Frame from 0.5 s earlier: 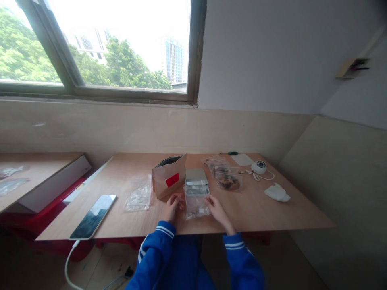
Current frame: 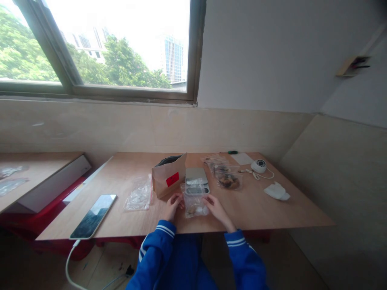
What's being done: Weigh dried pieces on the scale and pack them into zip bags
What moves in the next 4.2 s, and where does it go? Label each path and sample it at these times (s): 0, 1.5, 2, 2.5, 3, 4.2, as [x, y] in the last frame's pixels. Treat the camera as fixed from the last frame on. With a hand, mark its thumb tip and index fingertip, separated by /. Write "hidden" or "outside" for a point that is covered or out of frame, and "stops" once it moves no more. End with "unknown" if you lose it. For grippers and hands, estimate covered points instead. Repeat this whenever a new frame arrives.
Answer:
nearly empty clear zip bag: [196, 203] [140, 201] [140, 194] stops
left hand: [182, 196]/[182, 197] [131, 198]/[129, 197] [133, 186]/[127, 181] [143, 196]/[141, 189] [137, 200]/[132, 194] [136, 194]/[133, 192]
right hand: [203, 199]/[202, 201] [223, 187]/[223, 182] [223, 187]/[223, 182] [223, 188]/[223, 185] [224, 189]/[223, 185] [227, 186]/[226, 184]

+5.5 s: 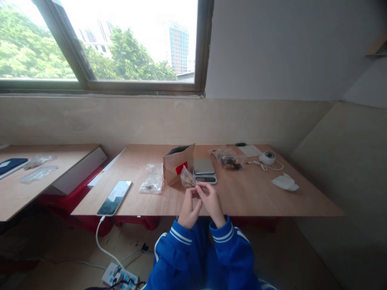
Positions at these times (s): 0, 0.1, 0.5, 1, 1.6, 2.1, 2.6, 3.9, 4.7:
nearly empty clear zip bag: [152, 180] [152, 180] [152, 180] [152, 180] [152, 180] [149, 178] [165, 165] [185, 175] [153, 179]
clear zip bag of dried pieces: [188, 178] [187, 188] [186, 194] [204, 189] [229, 190] stops
left hand: [201, 198]/[200, 190] [195, 194]/[199, 192] [191, 190]/[192, 198] [203, 206]/[205, 214] [153, 188]/[143, 185] [144, 183]/[140, 185] [162, 182]/[160, 181] [176, 184]/[173, 186] [137, 186]/[131, 181]
right hand: [197, 186]/[197, 185] [197, 186]/[196, 189] [192, 191]/[194, 195] [217, 176]/[217, 180] [243, 182]/[247, 180] [198, 192]/[193, 191] [178, 178]/[180, 170] [179, 182]/[178, 179] [188, 150]/[185, 144]

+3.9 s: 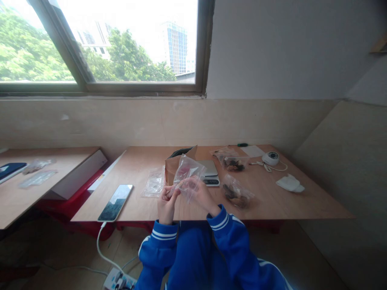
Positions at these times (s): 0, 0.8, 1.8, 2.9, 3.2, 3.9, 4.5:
nearly empty clear zip bag: [188, 178] [154, 182] stops
clear zip bag of dried pieces: [237, 193] [237, 193] [210, 202] [200, 196] [189, 186] [188, 190] [186, 189]
handful of brown dried pieces: hidden hidden hidden hidden hidden [195, 189] [198, 168]
left hand: [179, 188]/[176, 190] [138, 189]/[132, 184] [207, 193]/[211, 199] [203, 209]/[197, 191] [196, 195]/[196, 190] [195, 198]/[194, 195] [188, 192]/[191, 188]
right hand: [182, 186]/[181, 182] [191, 152]/[187, 146] [209, 194]/[209, 197] [207, 181]/[205, 179] [203, 182]/[199, 181] [188, 199]/[185, 189] [197, 175]/[196, 165]

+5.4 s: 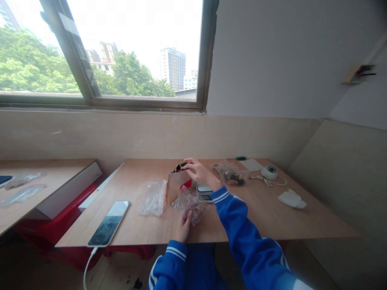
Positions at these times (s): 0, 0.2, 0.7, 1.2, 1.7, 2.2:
left hand: [192, 211]/[194, 209] [192, 211]/[194, 207] [198, 217]/[194, 204] stops
right hand: [187, 171]/[180, 170] [193, 170]/[186, 168] [202, 178]/[195, 170] [195, 168]/[188, 162] [197, 207]/[193, 201] [195, 214]/[195, 207]

